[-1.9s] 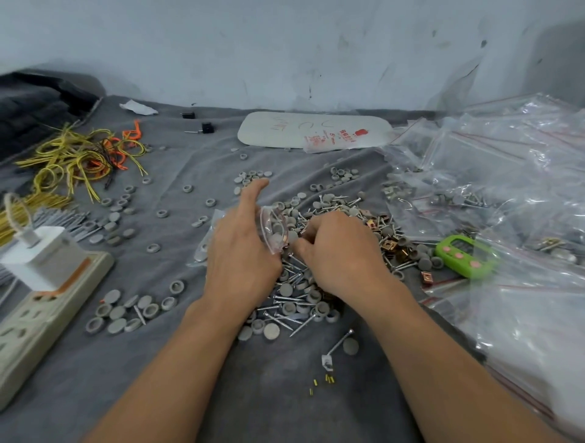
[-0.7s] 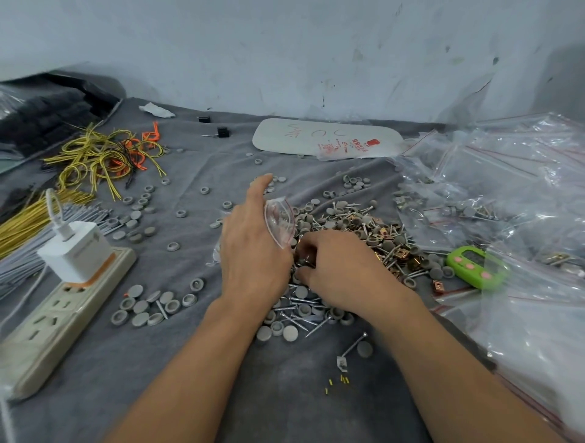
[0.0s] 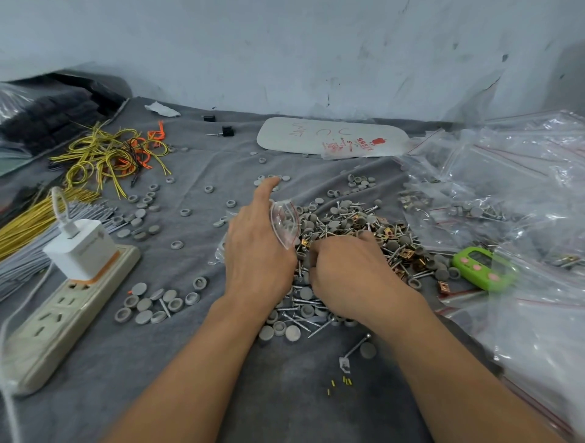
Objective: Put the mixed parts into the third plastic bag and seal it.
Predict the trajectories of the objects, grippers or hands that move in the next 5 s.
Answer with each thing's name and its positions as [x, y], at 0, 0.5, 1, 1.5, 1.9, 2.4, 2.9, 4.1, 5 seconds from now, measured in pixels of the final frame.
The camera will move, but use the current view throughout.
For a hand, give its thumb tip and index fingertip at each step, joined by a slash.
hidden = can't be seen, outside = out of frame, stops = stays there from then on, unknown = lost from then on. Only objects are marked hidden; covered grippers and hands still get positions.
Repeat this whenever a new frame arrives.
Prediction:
small clear zip bag of parts: [283, 225] [283, 225] [289, 227] [288, 223] [282, 220] [283, 221] [285, 221] [301, 229] [298, 242]
left hand: [285, 228]/[275, 179] [285, 233]/[276, 180] [297, 235]/[284, 179] [299, 233]/[282, 177] [293, 223]/[272, 177] [293, 225]/[273, 178] [295, 229]/[277, 178] [312, 242]/[299, 184] [216, 245]/[226, 206]
right hand: [312, 262]/[313, 263] [308, 249]/[311, 250] [305, 225]/[295, 215] [320, 218]/[305, 215] [318, 263]/[304, 265] [348, 269]/[319, 274] [343, 241]/[318, 238] [328, 236]/[318, 232] [338, 229]/[315, 221]

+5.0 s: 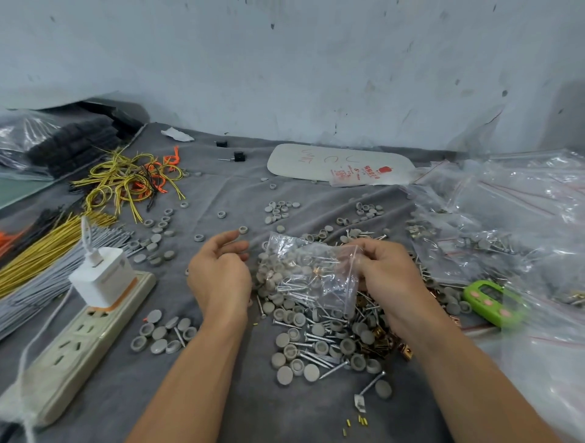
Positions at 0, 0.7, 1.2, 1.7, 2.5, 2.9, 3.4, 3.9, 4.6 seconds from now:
small clear zip bag of parts: [311, 272] [324, 269] [337, 261] [341, 254] [340, 269] [298, 256] [310, 264] stops
left hand: [230, 273]/[242, 235] [254, 249]/[257, 229] [294, 269]/[303, 244] [299, 254]/[300, 239] [345, 287]/[343, 217] [287, 266]/[290, 214] [337, 286]/[321, 239] [327, 284]/[320, 231] [327, 282]/[318, 231]
right hand: [350, 260]/[328, 253] [341, 268]/[328, 252] [360, 237]/[351, 239] [370, 243]/[364, 239] [346, 252]/[342, 242] [396, 272]/[382, 250] [400, 273]/[393, 274] [383, 282]/[383, 280] [384, 280]/[349, 254]

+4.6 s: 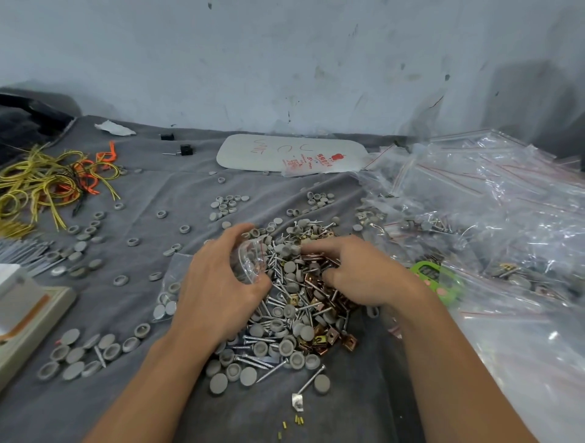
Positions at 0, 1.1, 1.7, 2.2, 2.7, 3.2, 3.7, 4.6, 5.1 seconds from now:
small clear zip bag of parts: [249, 260] [249, 262] [252, 266] [260, 272] [263, 268] [276, 266] stops
left hand: [267, 279]/[256, 225] [265, 279]/[253, 226] [267, 284]/[257, 226] [288, 295]/[273, 212] [277, 298]/[272, 213] [296, 292]/[281, 232] [296, 294]/[283, 236] [295, 293]/[284, 235] [288, 293]/[278, 235]
right hand: [328, 270]/[294, 246] [332, 297]/[332, 290] [319, 251]/[316, 245] [266, 272]/[253, 265] [263, 289]/[246, 256] [348, 278]/[338, 277] [336, 257]/[328, 253] [327, 265]/[332, 270] [348, 269]/[346, 272]

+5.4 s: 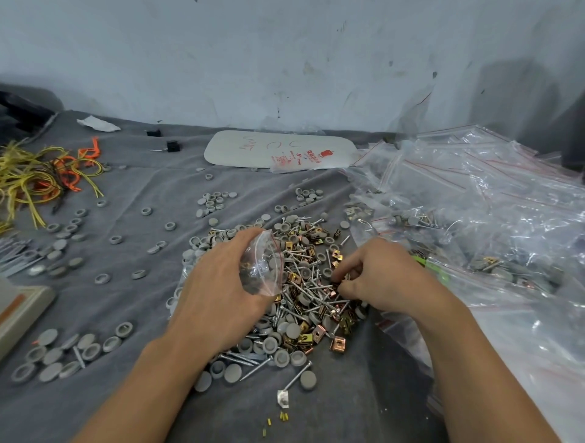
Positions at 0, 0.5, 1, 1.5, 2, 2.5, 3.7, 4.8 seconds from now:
left hand: [274, 289]/[263, 231] [278, 287]/[264, 233] [285, 282]/[271, 231] [286, 282]/[271, 232] [285, 283]/[262, 227] [285, 283]/[264, 228] [285, 284]/[270, 232] [279, 279]/[259, 229]
right hand: [334, 286]/[325, 279] [330, 273]/[333, 278] [292, 251]/[287, 249] [298, 235]/[287, 229] [325, 276]/[316, 273] [323, 291]/[320, 285] [273, 267]/[267, 255] [329, 274]/[323, 279]

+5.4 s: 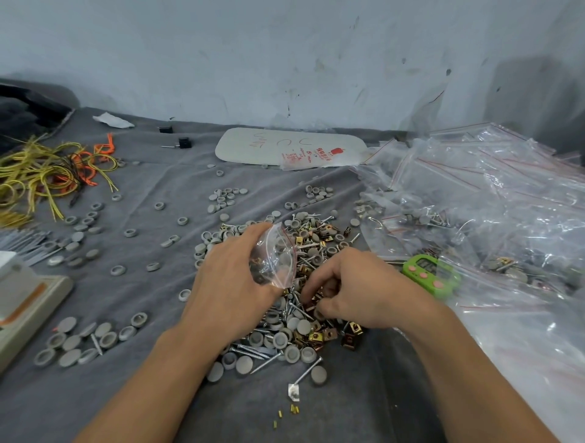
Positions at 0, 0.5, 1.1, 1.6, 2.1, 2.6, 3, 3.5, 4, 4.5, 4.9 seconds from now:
left hand: [288, 274]/[268, 223] [288, 275]/[270, 224] [297, 280]/[281, 230] [298, 277]/[279, 226] stops
right hand: [312, 307]/[296, 301] [303, 305]/[304, 304] [296, 247]/[289, 260] [307, 247]/[299, 245] [335, 337]/[326, 323] [343, 290]/[331, 296] [320, 323]/[328, 312] [311, 260]/[307, 262] [328, 253]/[322, 252] [324, 268]/[316, 252] [316, 266]/[317, 252]

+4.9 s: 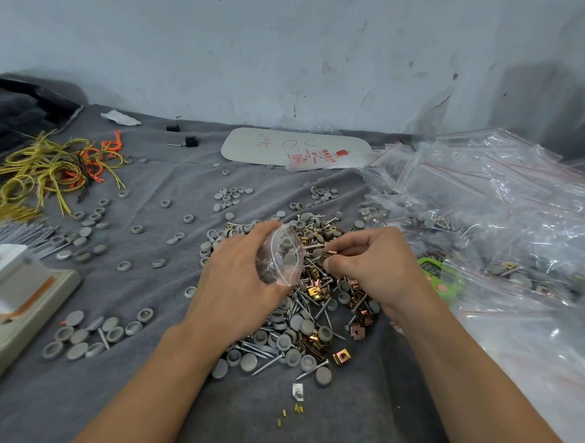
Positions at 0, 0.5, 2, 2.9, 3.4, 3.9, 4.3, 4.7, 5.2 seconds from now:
small clear zip bag of parts: [280, 256] [283, 263] [275, 248] [228, 235] [286, 256] [282, 256] [289, 256] [321, 249] [319, 244]
square brass cage nut: [329, 253] [306, 258] hidden hidden hidden hidden hidden hidden hidden
left hand: [298, 269]/[281, 225] [303, 281]/[289, 230] [300, 263]/[285, 218] [185, 196]/[232, 187] [300, 269]/[276, 197] [216, 214]/[214, 189] [255, 263]/[261, 220] [296, 269]/[292, 221] [289, 280]/[297, 238]
right hand: [322, 267]/[323, 252] [299, 269]/[299, 258] [321, 227]/[320, 228] [310, 251]/[295, 241] [299, 245]/[299, 241] [305, 247]/[300, 236] [304, 257]/[300, 258] [337, 233]/[351, 232] [352, 251]/[347, 223]

